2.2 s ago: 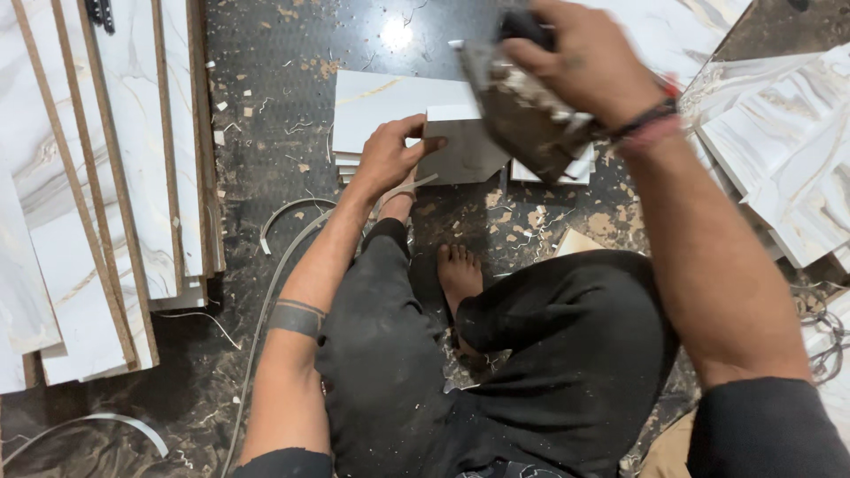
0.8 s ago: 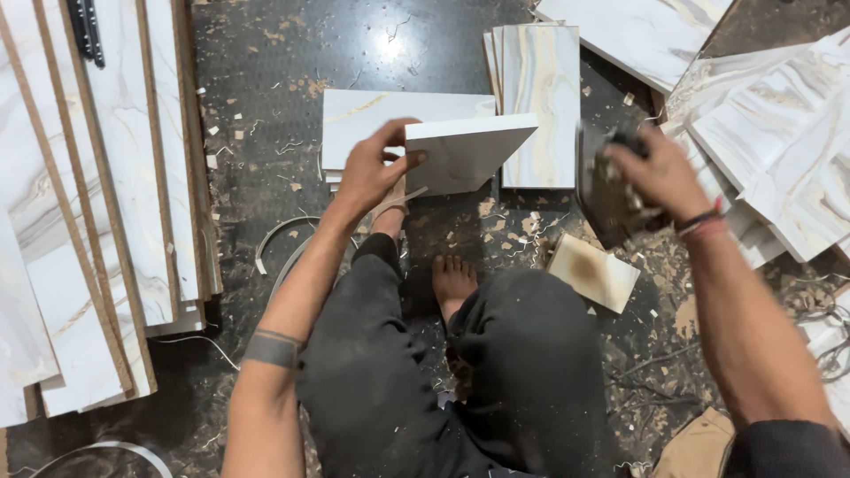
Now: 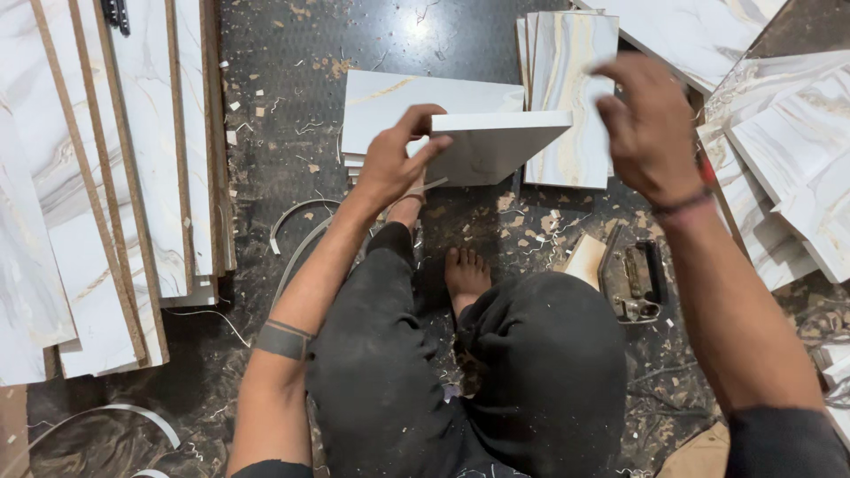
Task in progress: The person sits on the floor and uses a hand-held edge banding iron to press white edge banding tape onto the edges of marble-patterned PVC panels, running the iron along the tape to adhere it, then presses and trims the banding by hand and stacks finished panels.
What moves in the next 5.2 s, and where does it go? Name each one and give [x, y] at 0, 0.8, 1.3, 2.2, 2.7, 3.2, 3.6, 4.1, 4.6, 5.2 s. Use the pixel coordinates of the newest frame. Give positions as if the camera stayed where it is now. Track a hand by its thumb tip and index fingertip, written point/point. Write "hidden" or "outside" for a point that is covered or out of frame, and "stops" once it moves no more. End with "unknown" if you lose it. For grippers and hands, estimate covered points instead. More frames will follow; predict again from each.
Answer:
white marble panel with faint gold vein: [491, 146] [525, 145] [472, 159] [523, 155] [540, 185] [580, 283] [625, 168] [606, 91] [577, 99] [585, 83]
long white edge banding tape: [295, 259] [277, 278] [275, 289] [284, 276] [320, 233] [417, 176] [416, 173] [404, 182] [328, 243] [308, 256]
left hand: [447, 142]/[440, 116] [453, 162]/[456, 145] [463, 158]/[451, 148] [447, 161]/[449, 149] [472, 219]/[484, 189] [442, 235]/[446, 216] [435, 228]/[437, 216] [427, 233]/[431, 222] [418, 191]/[416, 171] [413, 195]/[411, 190]
right hand: [604, 94]/[598, 76] [341, 100]/[336, 70] [472, 94]/[478, 56] [422, 175]/[424, 102] [559, 203]/[563, 189] [611, 331]/[617, 309] [629, 238]/[629, 217] [612, 141]/[603, 140] [605, 179]/[589, 188] [483, 184]/[510, 154]

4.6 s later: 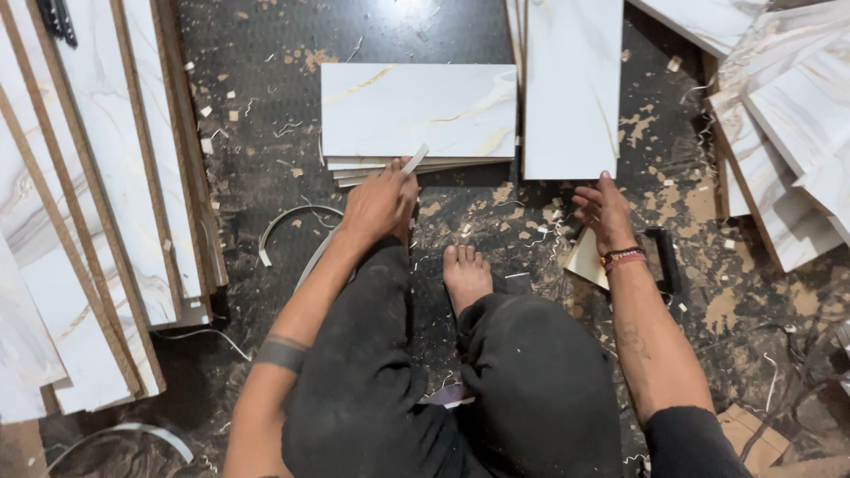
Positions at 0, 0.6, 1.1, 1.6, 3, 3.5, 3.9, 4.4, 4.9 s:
metal iron with black handle: [659, 263] [659, 263] [659, 263] [659, 263] [659, 263] [659, 263] [659, 263] [659, 263] [641, 264]
white marble panel with gold streaks: [418, 110] [418, 110] [411, 101] [427, 117] [468, 172] [489, 166] [495, 159] [512, 162] [514, 165]
long white edge banding tape: [316, 255] [297, 269] [282, 292] [260, 288] [472, 141] [494, 136] [509, 128] [541, 133] [543, 139]
left hand: [406, 191]/[404, 169] [403, 194]/[400, 190] [389, 212]/[383, 198] [385, 211]/[378, 193] [464, 156]/[466, 127] [449, 156]/[446, 134] [452, 151]/[470, 115] [493, 149]/[498, 140] [492, 155]/[497, 148]
right hand: [608, 163]/[591, 171] [475, 178]/[504, 142] [482, 181]/[448, 142] [466, 178]/[456, 151] [488, 148]/[488, 124] [568, 134]/[571, 119] [568, 133]/[569, 108] [615, 143]/[629, 104] [650, 230]/[659, 223]

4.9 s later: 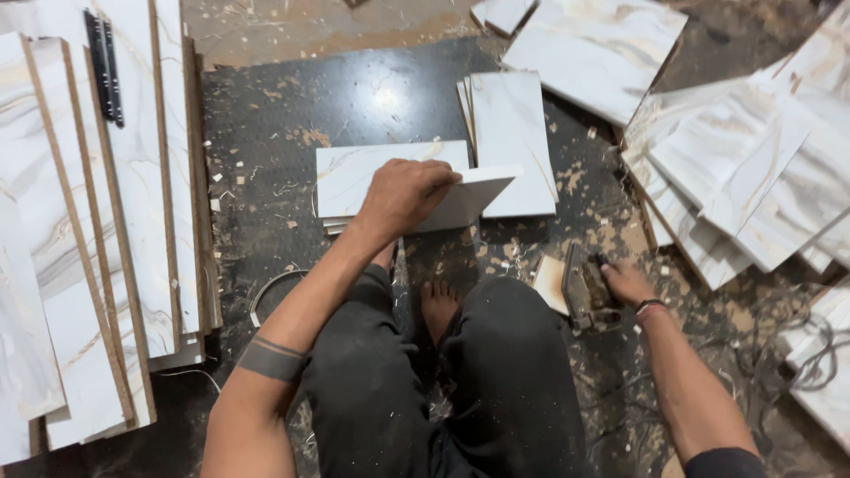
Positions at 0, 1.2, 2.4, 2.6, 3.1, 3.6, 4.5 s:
metal iron with black handle: [590, 287] [588, 225] [465, 167] [446, 170] [423, 173] stops
white marble panel with gold streaks: [467, 197] [458, 194] [421, 208] [411, 208] [408, 212] [416, 215] [410, 218]
long white edge banding tape: [485, 174] [480, 166] outside outside outside [250, 423] [257, 409]
left hand: [449, 187]/[453, 183] [445, 180]/[450, 172] [403, 183]/[399, 179] [396, 186]/[392, 180] [387, 173]/[385, 178] [410, 178]/[406, 185] [408, 192]/[397, 170]
right hand: [594, 260]/[602, 256] [609, 182]/[606, 193] [457, 104]/[482, 103] [436, 104]/[461, 101] [418, 103]/[442, 101] [423, 105]/[437, 90] [428, 108]/[442, 99]

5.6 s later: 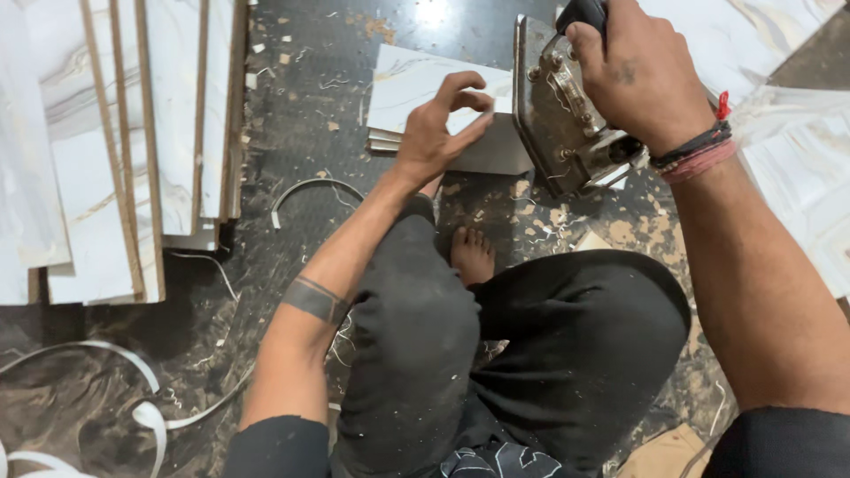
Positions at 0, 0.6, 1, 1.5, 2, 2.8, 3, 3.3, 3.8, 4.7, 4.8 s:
metal iron with black handle: [567, 109] [687, 138] [630, 271] [656, 268] stops
white marble panel with gold streaks: [491, 146] [537, 136] [540, 133] [530, 131] [515, 143] [524, 130] [507, 133] [522, 142] [506, 141] [538, 136] [537, 135]
long white edge banding tape: [236, 388] [550, 110] [396, 198] [218, 410] [227, 386] [222, 400] [211, 400] [220, 398] [228, 392] [543, 117] [545, 117]
left hand: [490, 117]/[480, 86] [480, 119]/[485, 105] [486, 115]/[482, 99] [486, 118]/[483, 88] [483, 121]/[483, 101] [487, 121]/[488, 96] [484, 122]/[486, 101] [471, 125]/[468, 112] [487, 122]/[489, 105] [482, 120]/[486, 98] [484, 118]/[487, 97]
right hand: [580, 31]/[602, 11] [714, 88]/[721, 94] [622, 247]/[630, 240] [604, 141]/[609, 144] [464, 65]/[480, 81] [578, 133]/[584, 75] [504, 154]/[517, 57] [433, 129]/[437, 46] [430, 55]/[463, 77] [645, 113]/[619, 126] [636, 128]/[622, 140]

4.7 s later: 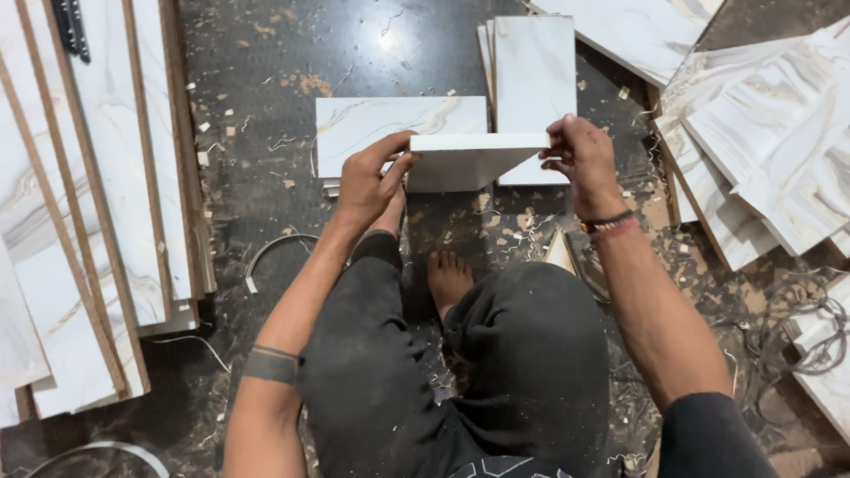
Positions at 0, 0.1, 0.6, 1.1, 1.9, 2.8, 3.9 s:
white marble panel with gold streaks: [471, 159] [470, 160] [473, 160] [470, 161] [474, 160] [456, 173] [473, 191]
long white edge banding tape: [471, 141] [473, 141] [474, 141] [473, 144] [476, 143] outside [189, 365]
left hand: [414, 157]/[414, 135] [415, 155]/[414, 135] [418, 157]/[414, 135] [419, 159]/[415, 137] [416, 158]/[415, 137] [425, 163]/[418, 150] [401, 188]/[398, 181]
right hand: [568, 115]/[549, 131] [561, 133]/[553, 145] [554, 138]/[552, 143] [544, 138]/[565, 141] [561, 121]/[553, 129] [397, 126]/[399, 77] [553, 192]/[558, 176]

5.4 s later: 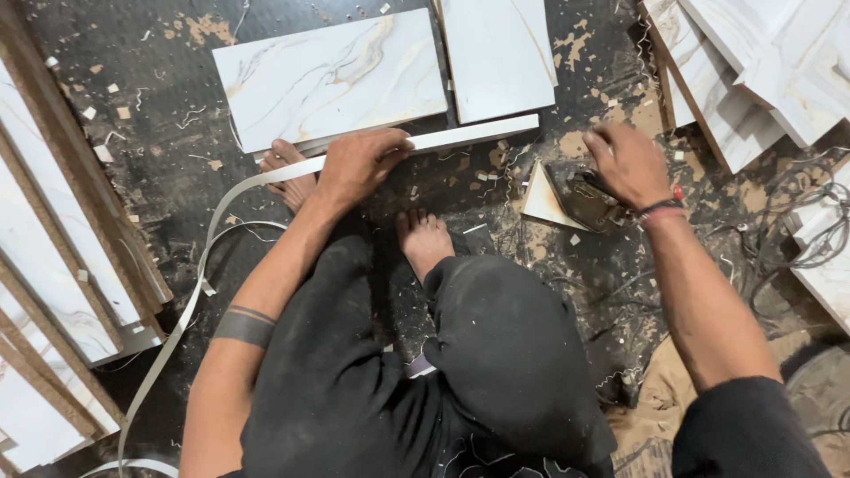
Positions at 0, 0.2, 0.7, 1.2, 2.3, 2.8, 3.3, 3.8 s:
metal iron with black handle: [587, 198] [579, 195] [576, 124] [550, 122] [551, 122] [449, 134] [348, 163] [511, 121]
white marble panel with gold streaks: [432, 142] [431, 143] [427, 144] [415, 150] [401, 152] [394, 154] [326, 165] [391, 160]
long white edge banding tape: [212, 232] [215, 229] [211, 233] [206, 244] [201, 254] [194, 275] [172, 311] [178, 295]
left hand: [405, 155]/[407, 144] [404, 155]/[405, 145] [401, 154]/[403, 146] [399, 152]/[403, 144] [363, 157]/[360, 149] [354, 161]/[348, 152] [314, 164]/[305, 159] [324, 162]/[307, 151]
right hand: [586, 138]/[592, 138] [584, 184]/[595, 174] [606, 70]/[598, 82] [566, 64]/[583, 69] [557, 70]/[567, 62] [452, 96]/[475, 93] [329, 120]/[357, 109] [519, 74]/[541, 65]

